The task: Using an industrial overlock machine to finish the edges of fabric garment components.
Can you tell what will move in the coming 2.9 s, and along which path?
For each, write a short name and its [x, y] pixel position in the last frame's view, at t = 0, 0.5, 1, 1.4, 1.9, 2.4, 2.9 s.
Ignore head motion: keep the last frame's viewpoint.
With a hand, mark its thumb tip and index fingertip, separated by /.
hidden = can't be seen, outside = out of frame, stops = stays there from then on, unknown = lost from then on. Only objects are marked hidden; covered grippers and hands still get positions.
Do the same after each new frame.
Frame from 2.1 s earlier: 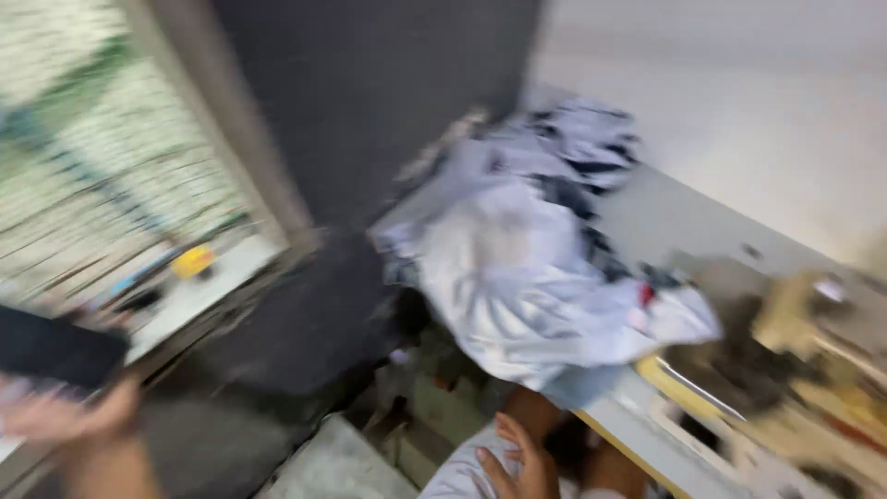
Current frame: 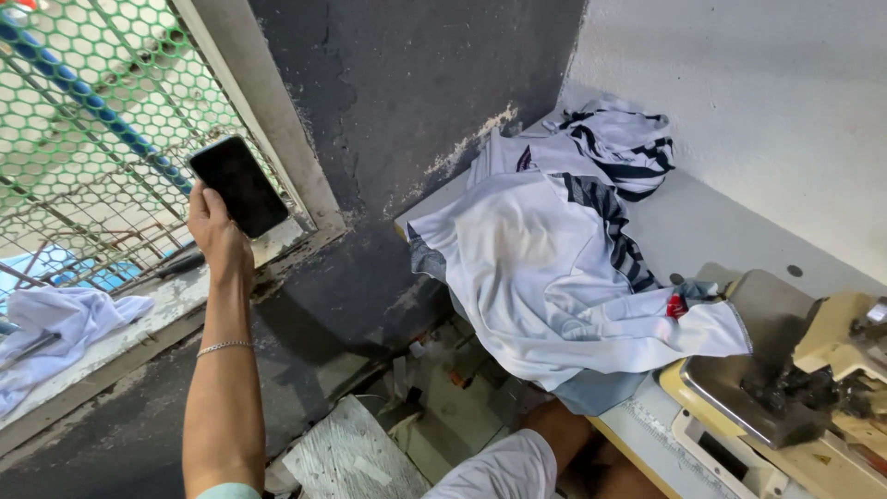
grey printed jersey with white inside: [547, 277] [547, 277] [547, 277] [547, 277] [544, 258] [535, 264] [539, 256]
left hand: [204, 195]/[201, 178] [200, 183]/[193, 166] [195, 234]/[201, 223] [578, 343]/[586, 333] [689, 396]/[679, 351] [682, 467]/[697, 448] [698, 447]/[717, 431]

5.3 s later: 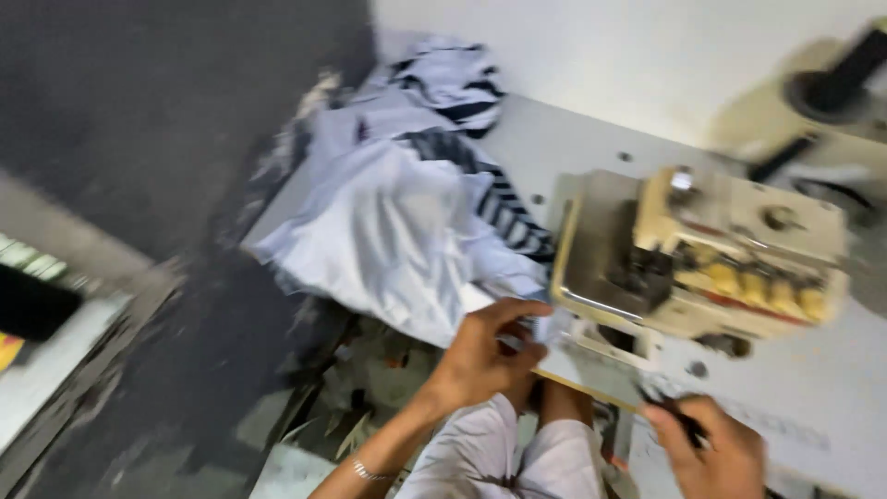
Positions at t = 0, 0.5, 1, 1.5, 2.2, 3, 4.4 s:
grey printed jersey with white inside: [402, 236] [426, 233] [429, 232] [425, 225] [427, 230] [401, 230] [447, 224]
black tailor's scissors: [686, 423] [720, 457] [713, 454] [811, 464] [843, 452] [592, 376] [779, 404]
left hand: [541, 351]/[552, 312] [557, 392]/[568, 329] [571, 408]/[580, 339] [515, 372]/[515, 356] [548, 407]/[552, 396] [505, 422]/[506, 401] [601, 336]/[634, 325]
right hand: [642, 412]/[662, 417] [585, 409]/[608, 401] [577, 406]/[592, 395] [699, 399]/[687, 384] [765, 398]/[761, 378] [502, 380]/[517, 376] [658, 314]/[681, 317]

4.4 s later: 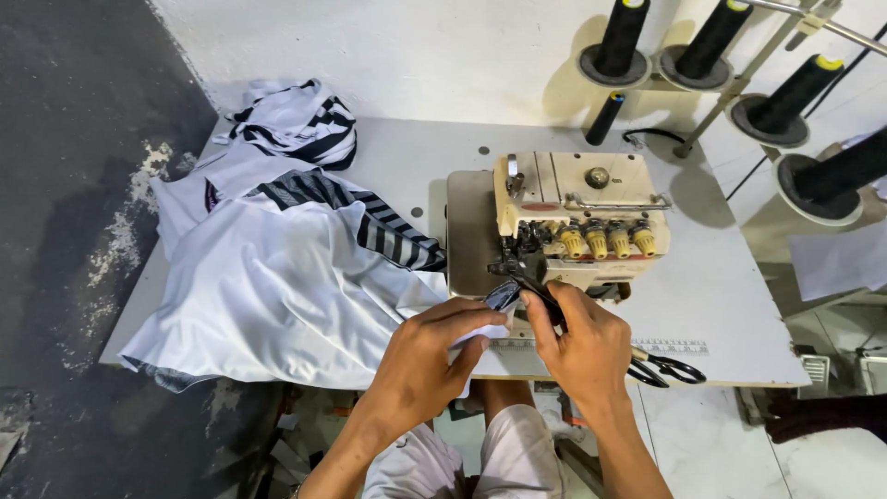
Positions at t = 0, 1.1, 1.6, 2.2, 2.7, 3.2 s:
grey printed jersey with white inside: [291, 284] [293, 286] [294, 281] [293, 280] [292, 297] [277, 295]
black tailor's scissors: [624, 355] [604, 386] [719, 370] [717, 298] [702, 294] [702, 294]
left hand: [482, 339]/[505, 320] [475, 361]/[499, 304] [381, 359]/[371, 304] [410, 332]/[401, 292] [461, 327]/[446, 286] [424, 322]/[433, 319]
right hand: [529, 298]/[549, 294] [492, 341]/[510, 341] [642, 323]/[639, 307] [672, 259]/[678, 248] [478, 335]/[475, 337] [542, 302]/[538, 301]

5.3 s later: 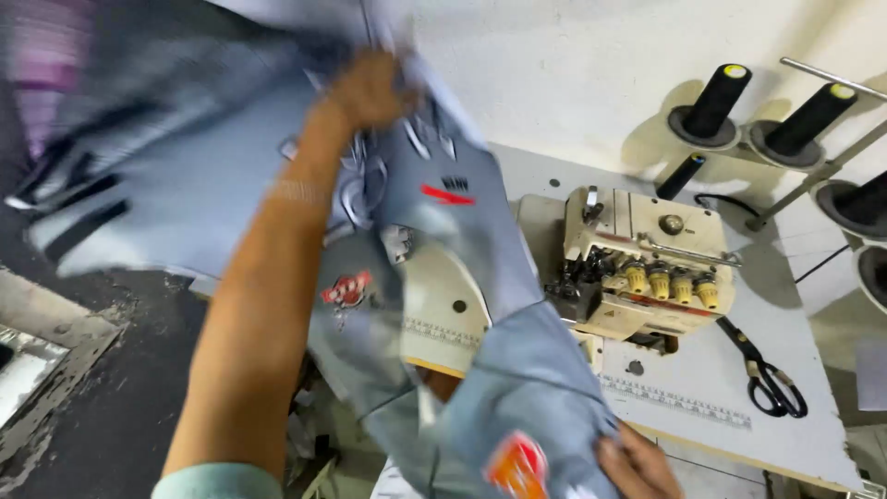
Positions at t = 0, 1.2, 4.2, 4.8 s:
grey printed jersey with white inside: [374, 208] [425, 285] outside hidden
left hand: [411, 88]/[399, 63] [420, 406]/[433, 415] [418, 405]/[425, 400] [289, 233]/[284, 232]
right hand: [589, 432]/[570, 412] [514, 366]/[534, 351] unknown

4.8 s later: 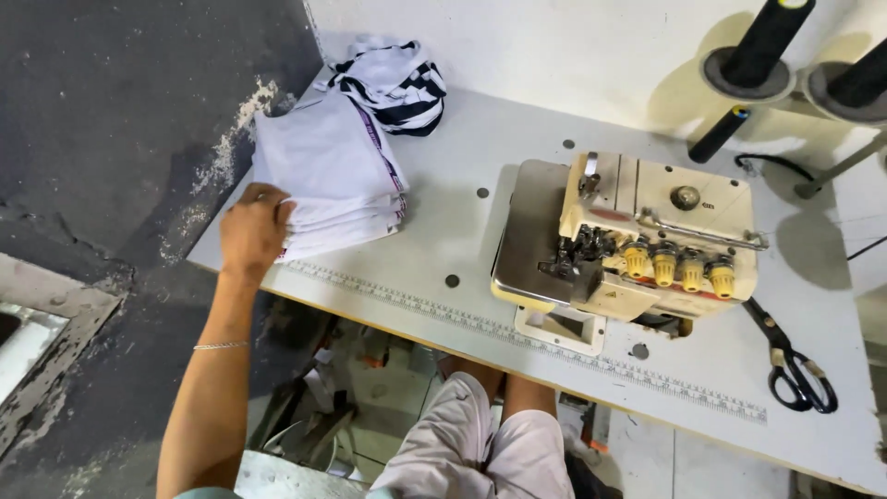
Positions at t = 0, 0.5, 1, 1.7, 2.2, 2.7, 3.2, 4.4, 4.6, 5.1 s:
white fabric panel with purple strip and orange logo: [319, 152] [384, 258] [384, 268] [381, 262] [377, 270] [371, 269] [394, 273] [483, 318] [484, 252] [380, 208]
stack of white fabric panels: [330, 194] [330, 194] [330, 194] [298, 155] [281, 153] stops
left hand: [291, 204]/[288, 203] [443, 342]/[440, 329] [335, 208]/[323, 180] [261, 152]/[292, 163] [318, 294]/[296, 301] [420, 301]/[434, 293] [386, 262]/[387, 246] [363, 357]/[387, 312] [354, 337]/[373, 316] [340, 328]/[321, 301]

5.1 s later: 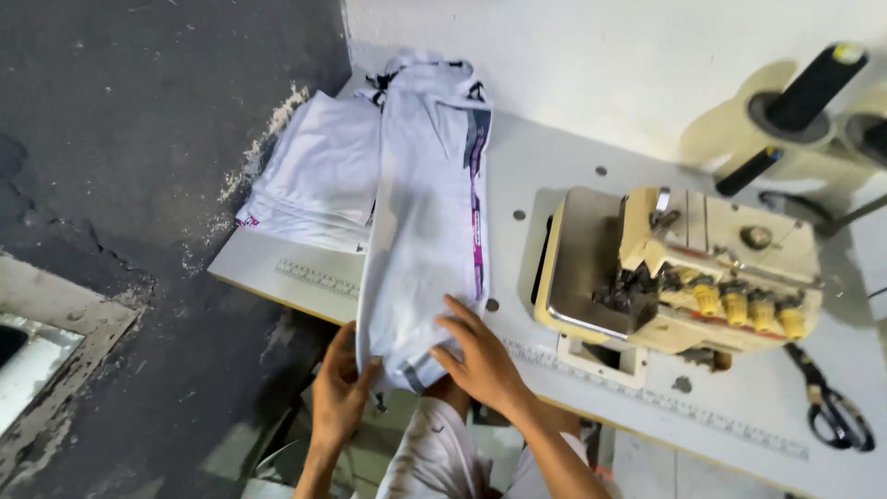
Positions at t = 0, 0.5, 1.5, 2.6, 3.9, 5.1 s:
white fabric panel with purple strip and orange logo: [423, 229] [430, 232] [408, 256] [405, 247] [425, 261] [465, 279]
left hand: [376, 354]/[352, 323] [478, 346]/[466, 315] [349, 333]/[346, 290] [454, 302]/[454, 295] [556, 290]/[544, 286] [589, 295]/[589, 294]
right hand: [434, 344]/[435, 316] [491, 387]/[491, 357] [488, 387]/[486, 359] [485, 385]/[487, 355] [536, 320]/[527, 326] [575, 332]/[570, 356]

